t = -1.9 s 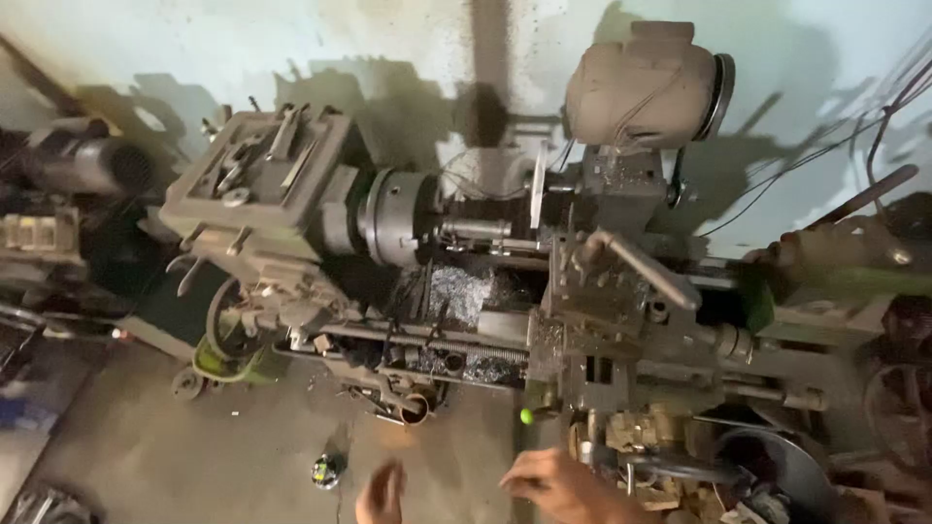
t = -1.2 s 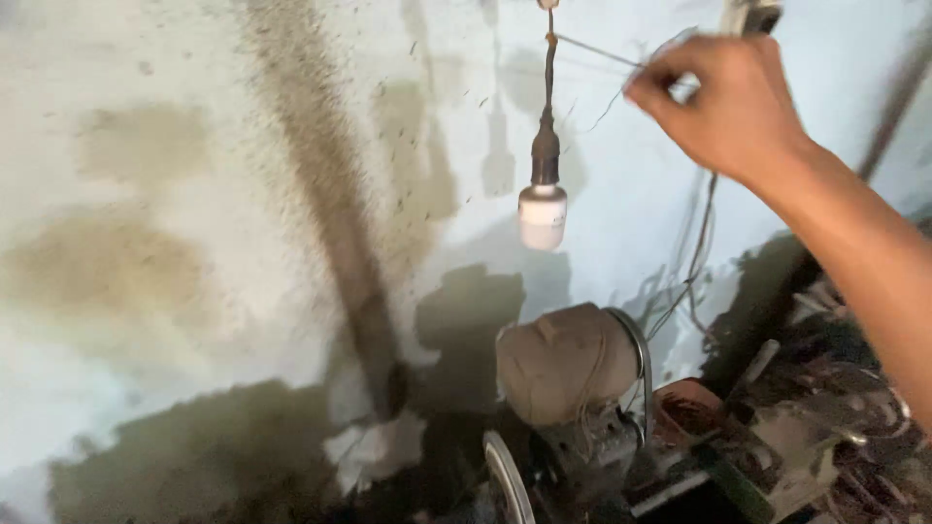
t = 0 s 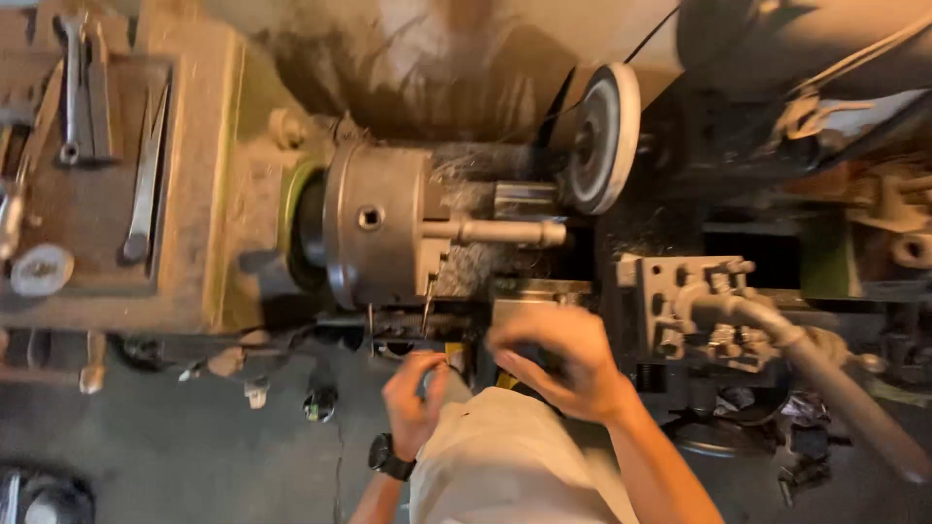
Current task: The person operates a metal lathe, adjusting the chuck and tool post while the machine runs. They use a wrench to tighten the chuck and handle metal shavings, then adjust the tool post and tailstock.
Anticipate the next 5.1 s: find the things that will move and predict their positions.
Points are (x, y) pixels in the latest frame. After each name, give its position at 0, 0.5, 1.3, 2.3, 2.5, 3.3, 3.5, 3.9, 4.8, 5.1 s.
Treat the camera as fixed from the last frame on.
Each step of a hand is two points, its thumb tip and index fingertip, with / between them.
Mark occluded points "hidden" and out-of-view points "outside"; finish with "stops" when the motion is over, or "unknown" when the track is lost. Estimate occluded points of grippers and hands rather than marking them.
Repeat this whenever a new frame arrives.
stepped steel shaft: (495, 231) (495, 231) (495, 231) (495, 231) (495, 231) (499, 198) (528, 206) (540, 213) (536, 290) (457, 347)
T-handle chuck key: hidden hidden hidden (368, 77) (347, 73) (342, 181) stops
round lathe chuck: (382, 224) (382, 224) (412, 200) (350, 244) stops
left hand: (437, 365)/(437, 355) (408, 310)/(394, 333) (344, 163)/(334, 198) (345, 112)/(296, 117) (304, 137)/(262, 108) (452, 373)/(447, 353) (456, 377)/(447, 362) (510, 328)/(510, 302) (505, 335)/(504, 287) (453, 379)/(441, 366)
right hand: (520, 343)/(514, 330) (633, 441)/(627, 433) (571, 351)/(566, 345) outside (539, 113)/(565, 85) (514, 186)/(507, 215) (535, 192)/(525, 216) (551, 200)/(542, 221) (522, 291)/(517, 300) (509, 326)/(499, 333)

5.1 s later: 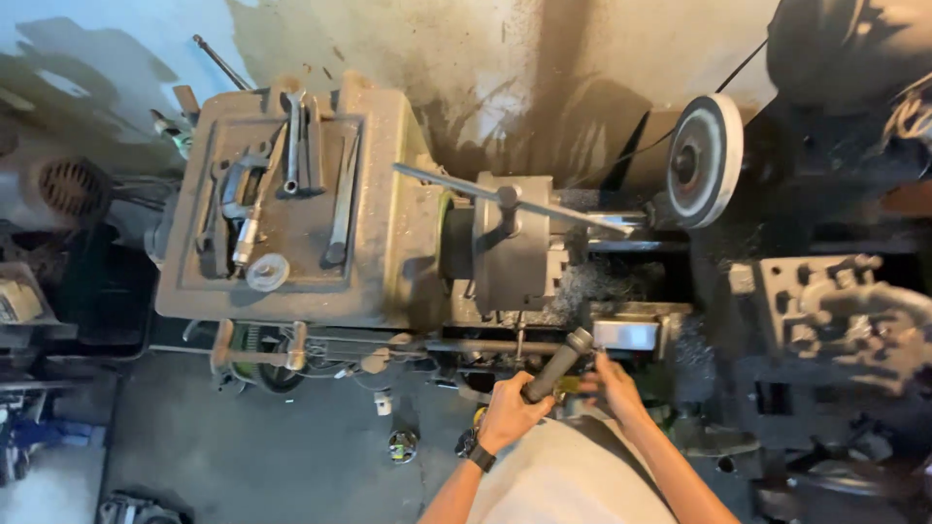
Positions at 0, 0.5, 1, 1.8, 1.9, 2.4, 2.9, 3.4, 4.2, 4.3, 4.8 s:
stepped steel shaft: (556, 367) (465, 391) (461, 294) stops
white grinding wheel: (703, 160) (703, 160) (703, 160) (703, 160) (703, 160) (703, 160) (703, 160) (703, 160) (703, 160) (753, 19) (751, 123)
small dark wrench: hidden hidden hidden hidden hidden hidden hidden hidden hidden (880, 32) outside
left hand: (551, 399)/(537, 386) (462, 363)/(474, 370) (433, 430)/(428, 415) (455, 445)/(450, 424) (479, 428)/(476, 412) (593, 315)/(600, 311) (619, 84)/(608, 83) (596, 104)/(585, 112) (648, 43)/(630, 46) (690, 52)/(667, 48) (705, 165)/(681, 134)
right hand: (606, 354)/(592, 362) (486, 362)/(495, 366) (455, 281)/(458, 266) (451, 314)/(454, 308) (470, 343)/(475, 335) outside (818, 129)/(826, 108) (814, 101)/(814, 93) (899, 21)/(888, 11) (926, 5)/outside outside

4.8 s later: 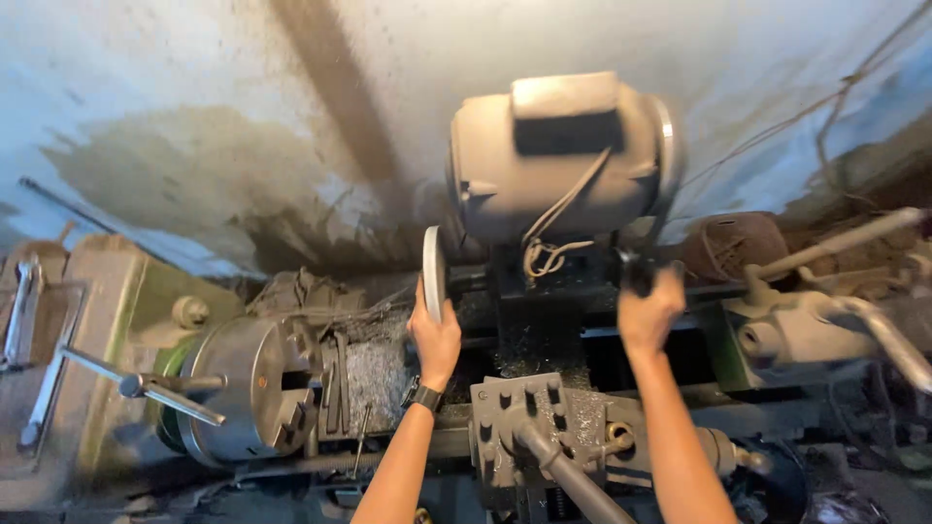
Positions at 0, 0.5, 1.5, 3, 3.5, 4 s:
white grinding wheel: (434, 274) (426, 282) (422, 283) (412, 296) (443, 522) outside
small dark wrench: (635, 272) (622, 269) (612, 259) hidden hidden hidden
left hand: (447, 300)/(421, 275) (440, 304)/(418, 281) (434, 310)/(414, 289) (426, 323)/(404, 301) outside outside
right hand: (628, 262)/(649, 256) (621, 268)/(639, 258) (608, 264)/(620, 255) (694, 239)/(704, 230) unknown

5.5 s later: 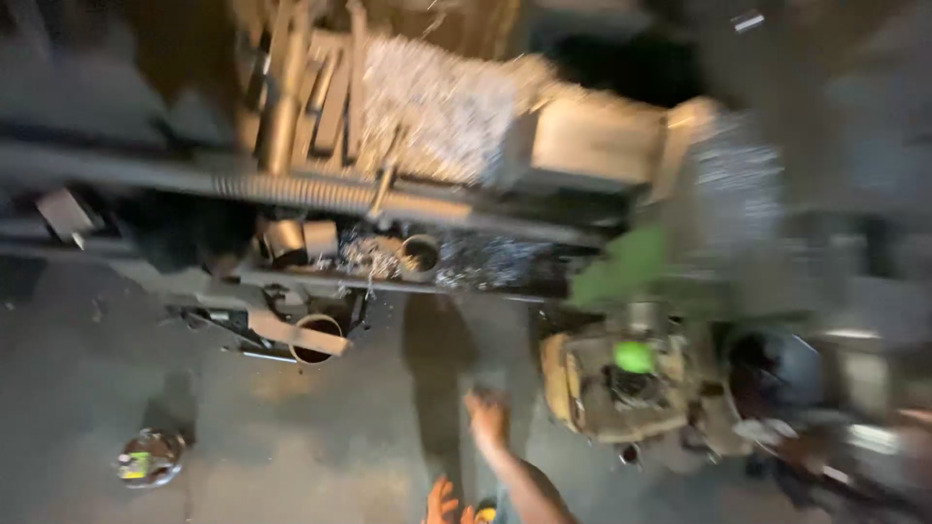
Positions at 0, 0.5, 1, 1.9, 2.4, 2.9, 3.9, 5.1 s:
lathe carriage with tool post: hidden hidden (482, 48) (506, 167) (612, 62) hidden hidden hidden
left hand: (472, 503)/(438, 470) (443, 508)/(426, 463) unknown
right hand: (479, 386)/(475, 396) outside (597, 406)/(588, 406) (667, 369)/(680, 358) unknown

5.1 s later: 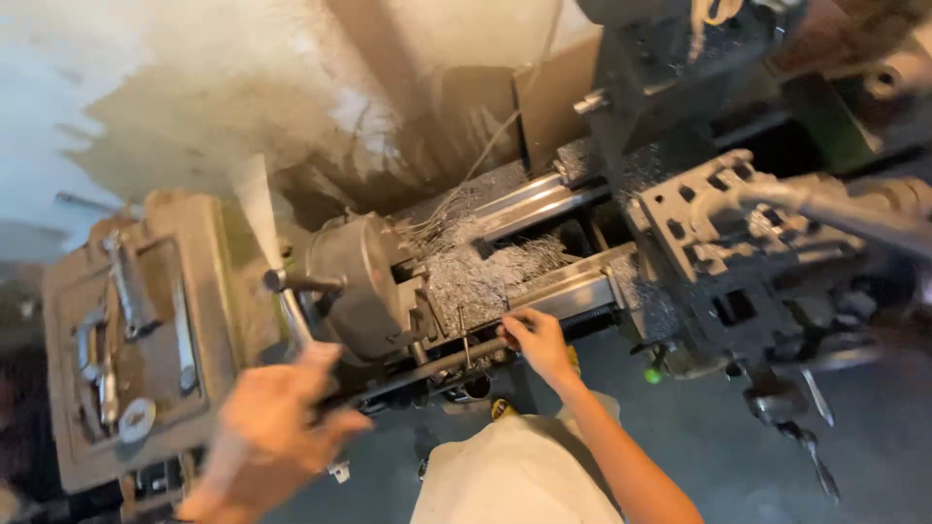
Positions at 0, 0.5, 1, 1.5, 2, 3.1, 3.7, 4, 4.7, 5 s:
T-handle chuck key: (275, 281) (266, 343) (240, 347) hidden hidden (251, 286) hidden hidden hidden (247, 276)
left hand: (359, 424)/(328, 350) (405, 366)/(400, 287) (353, 353)/(340, 275) (290, 281)/(247, 218) (363, 294)/(317, 208) (258, 235)/(213, 189) (326, 249)/(280, 191) (339, 265)/(316, 193) (317, 272)/(297, 197) (341, 342)/(298, 257)
right hand: (505, 317)/(499, 318) (430, 319)/(433, 311) (375, 311)/(386, 303) (389, 283)/(400, 278) (405, 270)/(392, 273) (423, 254)/(423, 268) (414, 263)/(408, 269) (419, 264)/(413, 274) (411, 266)/(407, 272) (409, 268)/(405, 263)

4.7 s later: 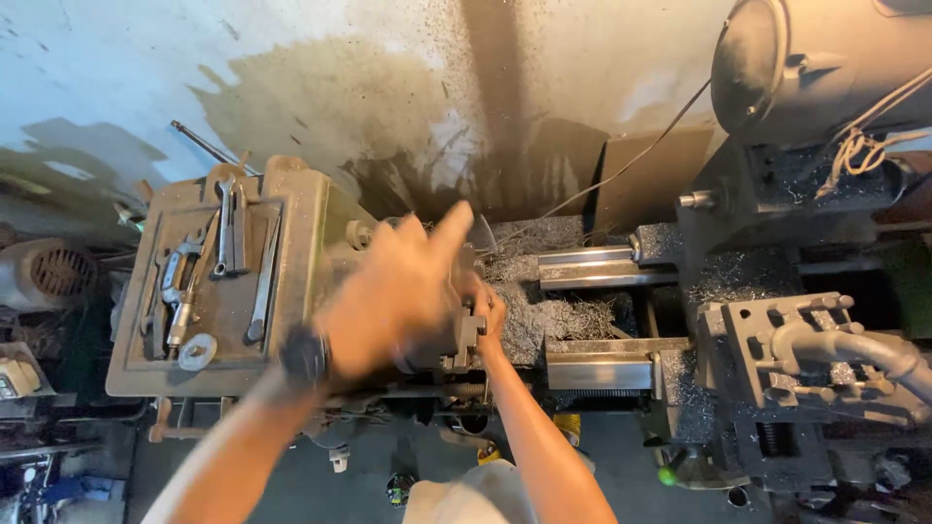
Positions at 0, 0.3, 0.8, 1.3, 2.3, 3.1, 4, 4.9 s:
T-handle chuck key: hidden (386, 267) (377, 292) (382, 314) (353, 299) (380, 279) (442, 266) (504, 242)
left hand: (446, 280)/(457, 207) (453, 355)/(442, 264) (405, 262)/(375, 192) (413, 346)/(339, 270) (382, 271)/(357, 221) (371, 284)/(290, 219) (423, 354)/(361, 283) (469, 509)/(467, 473)
right hand: (476, 284)/(468, 288) (473, 285)/(468, 279) (476, 288)/(469, 287) (480, 287)/(477, 282) (473, 287)/(469, 283) (484, 268)/(476, 273) (506, 263)/(496, 270) unknown

